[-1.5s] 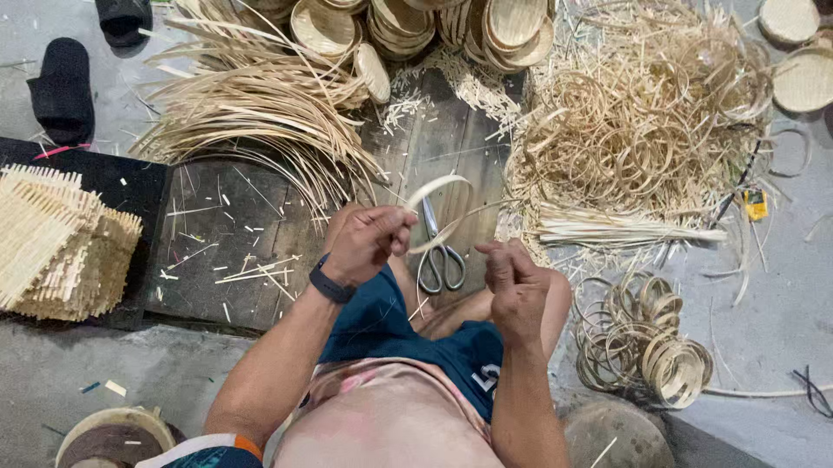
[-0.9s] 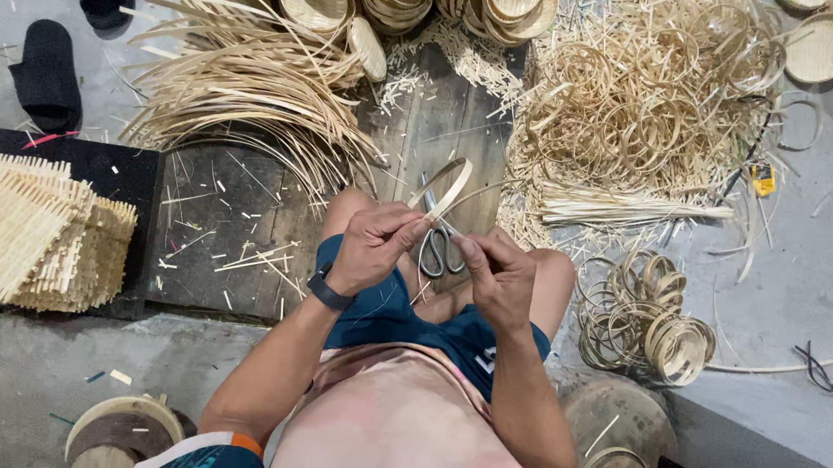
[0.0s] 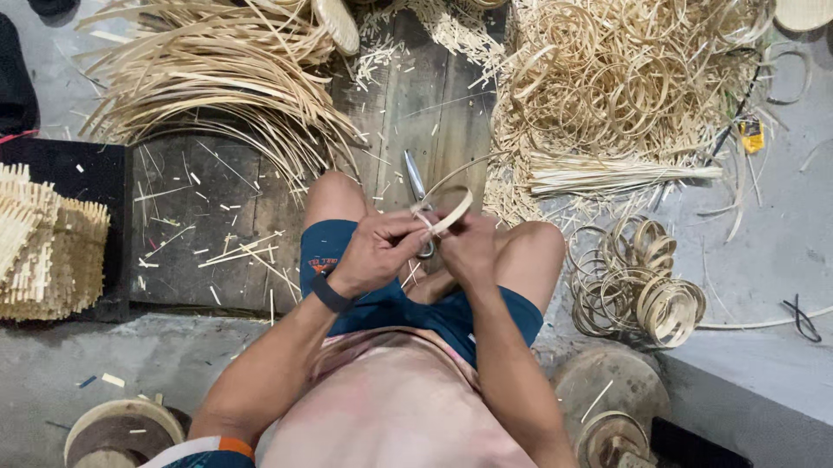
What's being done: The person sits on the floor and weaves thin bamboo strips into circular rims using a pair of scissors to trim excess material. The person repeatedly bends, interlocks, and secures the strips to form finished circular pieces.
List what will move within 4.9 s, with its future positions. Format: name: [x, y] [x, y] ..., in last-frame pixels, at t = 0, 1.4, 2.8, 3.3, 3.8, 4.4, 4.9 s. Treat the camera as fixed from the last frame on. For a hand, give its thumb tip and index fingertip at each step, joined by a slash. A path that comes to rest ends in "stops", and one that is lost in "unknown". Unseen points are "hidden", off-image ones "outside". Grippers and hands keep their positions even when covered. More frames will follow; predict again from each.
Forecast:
bamboo strip ring: [444, 211] [439, 227] [405, 232] [428, 296] [396, 240] [424, 259] [435, 280]
thin bamboo binding strip: [426, 221] [417, 272] [443, 218] [456, 225] [451, 246] hidden hidden
left hand: [426, 236]/[435, 231] [417, 249]/[426, 239] [407, 212]/[412, 203] [423, 251]/[431, 240] [426, 230]/[431, 238] [437, 242]/[437, 244] [443, 234]/[431, 244]
right hand: [427, 220]/[430, 215] [427, 267]/[422, 255] [479, 257]/[493, 238] [444, 233]/[445, 232] [461, 246]/[452, 236] [459, 240]/[466, 241] [450, 251]/[456, 240]

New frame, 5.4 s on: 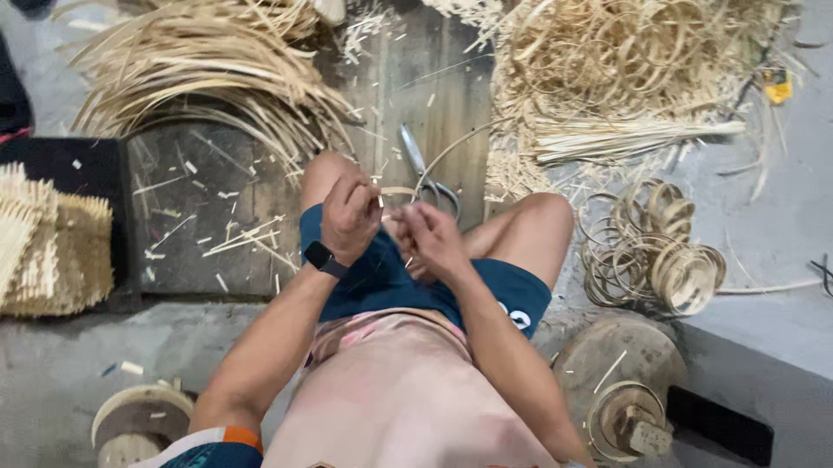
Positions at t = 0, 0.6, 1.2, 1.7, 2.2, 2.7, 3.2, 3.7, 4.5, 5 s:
bamboo strip ring: [397, 208] [377, 208] [372, 159] [415, 198] [421, 231] [419, 221] hidden hidden hidden hidden
curved flat bamboo strip: [449, 147] [449, 147] [449, 147] [449, 147] [449, 147] [449, 147] [447, 145] [389, 176] [393, 268] [333, 231]
left hand: [376, 199]/[377, 189] [348, 225]/[358, 207] [385, 225]/[399, 207] [371, 168]/[379, 170] [402, 177]/[391, 196] [391, 168]/[394, 182] [313, 189]/[317, 190] [348, 187]/[356, 194] [327, 198]/[341, 207] [330, 198]/[330, 210]
right hand: [407, 209]/[394, 221] [370, 235]/[384, 251] [402, 220]/[407, 246] [495, 182]/[474, 174] [456, 179]/[467, 208] [461, 203]/[454, 199] [425, 234]/[417, 222] [433, 234]/[429, 225] [471, 209]/[476, 192] [375, 224]/[343, 217]

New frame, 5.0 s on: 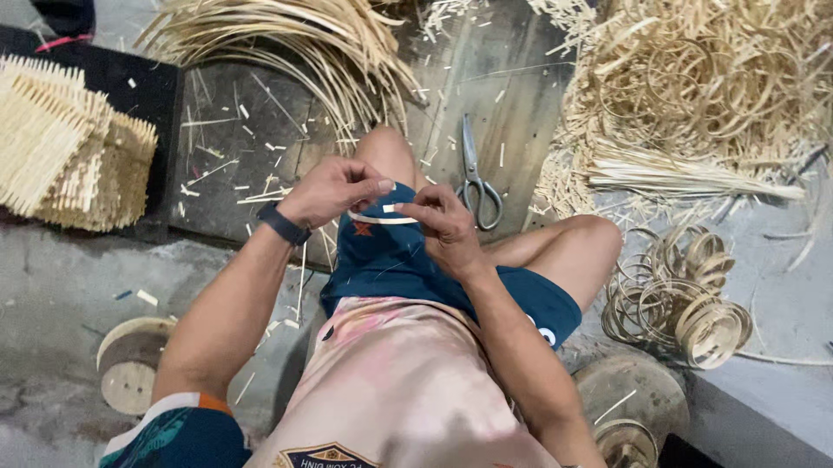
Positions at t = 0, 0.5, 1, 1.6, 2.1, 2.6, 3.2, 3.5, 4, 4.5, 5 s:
curved flat bamboo strip: [384, 218] [385, 217] [403, 210] [410, 205] [395, 200] [387, 207] [500, 158] [485, 166] [506, 202] [466, 187] [533, 243]
thin bamboo binding strip: hidden hidden hidden hidden [591, 185] [588, 166] [483, 191] [475, 200] [472, 199] [491, 171] [529, 217]
left hand: [387, 185]/[383, 197] [403, 197]/[389, 210] [401, 215]/[391, 228] [366, 225]/[372, 232] [351, 227]/[356, 232] [341, 225]/[348, 230] [462, 194]/[467, 193] [461, 201]/[467, 198] [471, 217]/[476, 217] [467, 213]/[470, 210] [494, 257]/[496, 268]
right hand: [425, 219]/[399, 206] [414, 214]/[402, 201] [408, 218]/[409, 210] [605, 189]/[605, 187] [584, 188]/[585, 183] [585, 176]/[588, 169] [488, 201]/[488, 195] [485, 209]/[484, 208] [482, 186]/[483, 186] [485, 209]/[486, 205] [463, 180]/[459, 188]

